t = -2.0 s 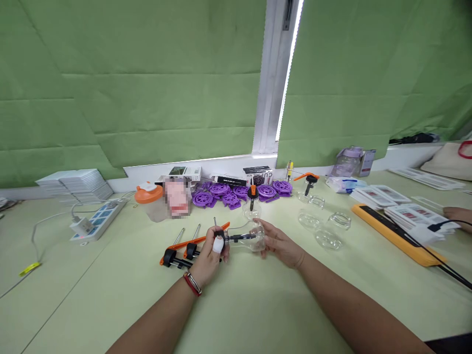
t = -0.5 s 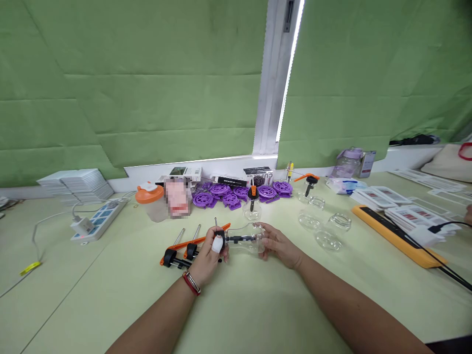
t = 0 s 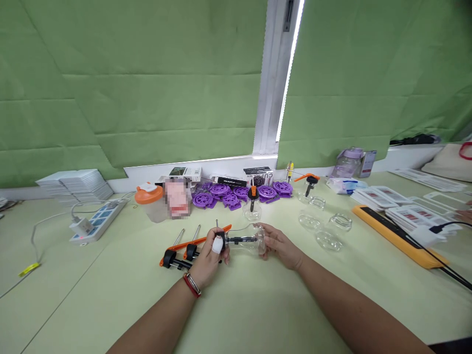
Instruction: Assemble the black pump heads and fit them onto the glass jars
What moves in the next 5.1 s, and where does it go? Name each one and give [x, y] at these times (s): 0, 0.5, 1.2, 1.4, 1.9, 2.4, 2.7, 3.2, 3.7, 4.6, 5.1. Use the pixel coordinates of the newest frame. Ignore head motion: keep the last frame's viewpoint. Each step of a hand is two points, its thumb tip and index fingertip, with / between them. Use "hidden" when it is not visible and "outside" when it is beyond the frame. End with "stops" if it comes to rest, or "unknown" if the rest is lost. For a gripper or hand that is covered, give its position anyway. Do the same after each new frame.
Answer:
black pump head with orange lever: [223, 238] [223, 237] [223, 238] [225, 239] [224, 238] [224, 239] [224, 238] [247, 231] [275, 193] stops
clear glass jar: [249, 240] [248, 239] [248, 240] [250, 241] [249, 240] [250, 242] [250, 241] [262, 236] [274, 210] stops
black pump head with orange lever: [191, 252] [191, 252] [191, 252] [191, 252] [191, 252] [191, 252] [191, 252] [191, 252] [207, 251] [214, 251] [212, 248]
left hand: [221, 236]/[226, 235] [220, 234]/[226, 234] [218, 235]/[225, 233] [225, 240]/[227, 235] [223, 236]/[226, 235] [225, 237]/[226, 236] [224, 238]/[226, 236] [227, 247]/[224, 226] [214, 245]/[209, 244] [217, 263]/[225, 244] [217, 260]/[221, 241]
right hand: [263, 238]/[254, 225] [261, 241]/[255, 222] [260, 246]/[254, 219] [263, 233]/[253, 228] [261, 242]/[254, 221] [260, 233]/[252, 230] [260, 232]/[251, 228] [256, 245]/[257, 221] [271, 214]/[278, 200] [293, 206]/[321, 194] unknown

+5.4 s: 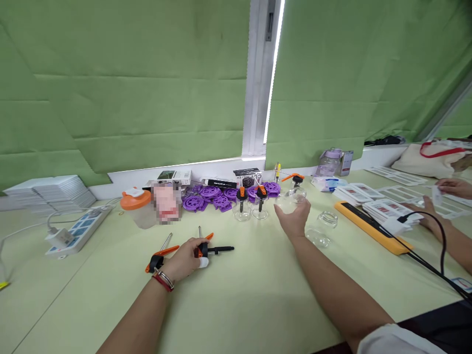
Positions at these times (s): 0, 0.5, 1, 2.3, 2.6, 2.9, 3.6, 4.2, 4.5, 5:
black pump head with orange lever: [203, 250] [201, 239] [212, 240] stops
clear glass jar: [290, 204] [245, 229] [236, 238] stops
left hand: [209, 261]/[211, 243] [207, 248]/[208, 230] [219, 250]/[218, 231] [224, 249]/[220, 233] stops
right hand: [277, 206]/[298, 195] [263, 235]/[246, 218] [248, 247]/[236, 232] [250, 243]/[242, 219] [250, 228]/[240, 227] [248, 238]/[242, 221] [248, 233]/[241, 229] [247, 238]/[241, 225] [247, 230]/[241, 233] [247, 232]/[241, 232]

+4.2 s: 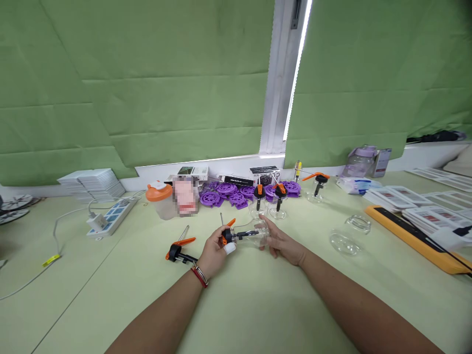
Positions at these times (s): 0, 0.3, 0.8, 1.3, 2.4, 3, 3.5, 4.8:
left hand: [238, 245]/[233, 229] [237, 247]/[234, 230] [237, 245]/[233, 229] [238, 246]/[233, 229] [234, 238]/[234, 228] [231, 235]/[233, 227] stops
right hand: [265, 236]/[258, 222] [265, 227]/[257, 230] [265, 229]/[257, 229] [264, 229]/[257, 229] [267, 225]/[257, 231] [267, 228]/[258, 227] [267, 233]/[258, 223] [264, 235]/[257, 223]

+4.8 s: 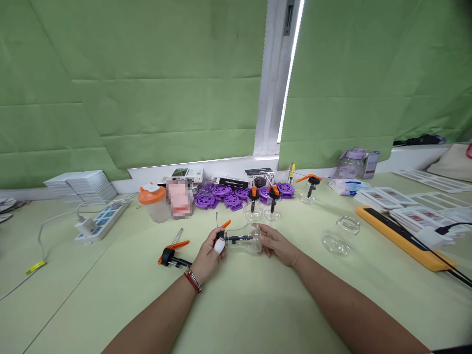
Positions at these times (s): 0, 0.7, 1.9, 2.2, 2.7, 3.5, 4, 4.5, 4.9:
black pump head with orange lever: [223, 238] [224, 238] [229, 203] [230, 197] stops
clear glass jar: [247, 239] [247, 240] [230, 219] [230, 214] stops
black pump head with orange lever: [168, 256] [168, 256] [177, 256] [195, 255] [201, 257] [206, 254] [201, 237] [217, 243] [220, 244]
clear glass jar: [341, 237] [341, 237] [341, 237] [341, 237] [341, 237] [301, 227] [250, 231] [243, 242] [244, 244]
left hand: [225, 238]/[227, 231] [225, 239]/[227, 232] [181, 240]/[178, 238] [193, 246]/[194, 239] [204, 242]/[208, 239] [209, 267]/[216, 248] [210, 245]/[208, 230] [227, 253]/[225, 234] [230, 254]/[230, 235]
right hand: [258, 238]/[252, 225] [256, 237]/[250, 230] [226, 227]/[236, 211] [226, 221]/[239, 206] [296, 237]/[300, 222] [293, 235]/[304, 219] [258, 238]/[256, 219] [255, 249]/[246, 233] [254, 253]/[245, 235]

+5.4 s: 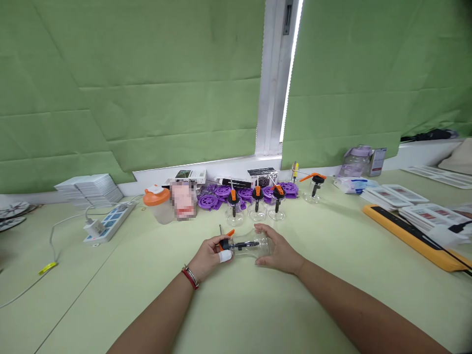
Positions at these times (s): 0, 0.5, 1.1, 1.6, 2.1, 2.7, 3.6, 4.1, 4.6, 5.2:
right hand: [257, 263]/[255, 228] [259, 253]/[257, 225] [263, 236]/[255, 240] [262, 240]/[255, 238] [263, 246]/[257, 231] [264, 242]/[255, 229] [262, 245]/[256, 225] [263, 242]/[256, 224] [264, 244]/[255, 224] [264, 240]/[255, 227]

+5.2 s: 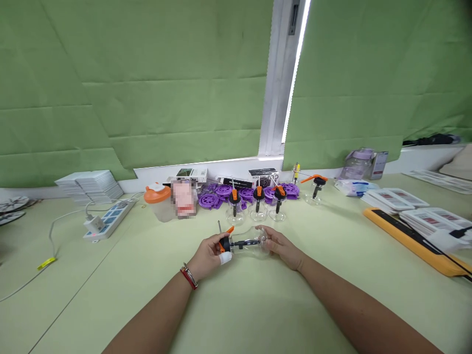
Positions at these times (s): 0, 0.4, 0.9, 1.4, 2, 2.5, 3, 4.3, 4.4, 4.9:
black pump head with orange lever: [280, 194] [280, 194] [280, 194] [280, 194] [280, 194] [280, 194] [280, 194] [280, 194] [276, 195] [269, 209]
clear glass jar: [277, 210] [277, 210] [277, 210] [277, 210] [277, 210] [277, 210] [277, 210] [277, 210] [274, 212] [268, 226]
black pump head with orange lever: [225, 244] [224, 244] [224, 244] [224, 243] [223, 244] [228, 248] [299, 197] [294, 190] [294, 191] [283, 198]
clear glass jar: [252, 242] [252, 242] [251, 243] [251, 241] [251, 243] [255, 247] [298, 213] [289, 204] [290, 205] [280, 215]
left hand: [234, 256]/[234, 236] [233, 255]/[233, 236] [233, 256]/[233, 237] [232, 255]/[231, 236] [231, 256]/[232, 238] [232, 258]/[236, 236] [228, 247]/[220, 220] [240, 223]/[236, 205] [240, 224]/[237, 206] [239, 234]/[238, 218]
right hand: [265, 240]/[256, 227] [264, 245]/[257, 225] [263, 244]/[256, 227] [264, 247]/[257, 225] [262, 248]/[255, 226] [258, 264]/[251, 229] [288, 218]/[301, 200] [287, 208]/[289, 200] [286, 209]/[288, 201] [277, 220]/[278, 207]

